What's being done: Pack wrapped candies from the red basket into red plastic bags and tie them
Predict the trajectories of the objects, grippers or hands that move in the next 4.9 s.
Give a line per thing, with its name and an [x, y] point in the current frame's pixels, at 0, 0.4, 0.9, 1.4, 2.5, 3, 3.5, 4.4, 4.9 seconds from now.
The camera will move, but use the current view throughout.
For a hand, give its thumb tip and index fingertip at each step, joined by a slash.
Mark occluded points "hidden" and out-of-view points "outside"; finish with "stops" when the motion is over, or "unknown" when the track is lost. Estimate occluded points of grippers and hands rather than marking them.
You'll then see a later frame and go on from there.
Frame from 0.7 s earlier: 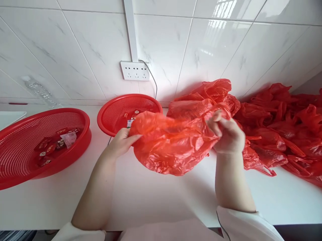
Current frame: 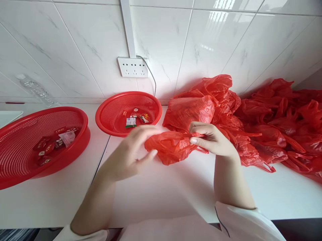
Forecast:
red plastic bag: [172, 146] [170, 155] [167, 144] [160, 151] [155, 155] stops
small round red basket: [129, 114] [129, 114] [129, 114] [129, 114] [129, 114] [129, 114] [129, 114] [131, 102] [150, 103]
dark red candy packet: [144, 119] [144, 119] [144, 119] [144, 119] [144, 119] [144, 119] [144, 119] [144, 119] [159, 123]
left hand: [155, 150]/[161, 132] [170, 156]/[165, 165] [159, 152]/[153, 141] [144, 158]/[147, 148] [146, 160]/[150, 148] [143, 162]/[152, 137] unknown
right hand: [191, 140]/[201, 146] [218, 156]/[228, 155] [179, 148]/[176, 151] [172, 153]/[172, 151] [170, 154]/[165, 153] [167, 160]/[159, 135] [170, 139]/[166, 128] [169, 127]/[165, 122] [159, 130]/[161, 122]

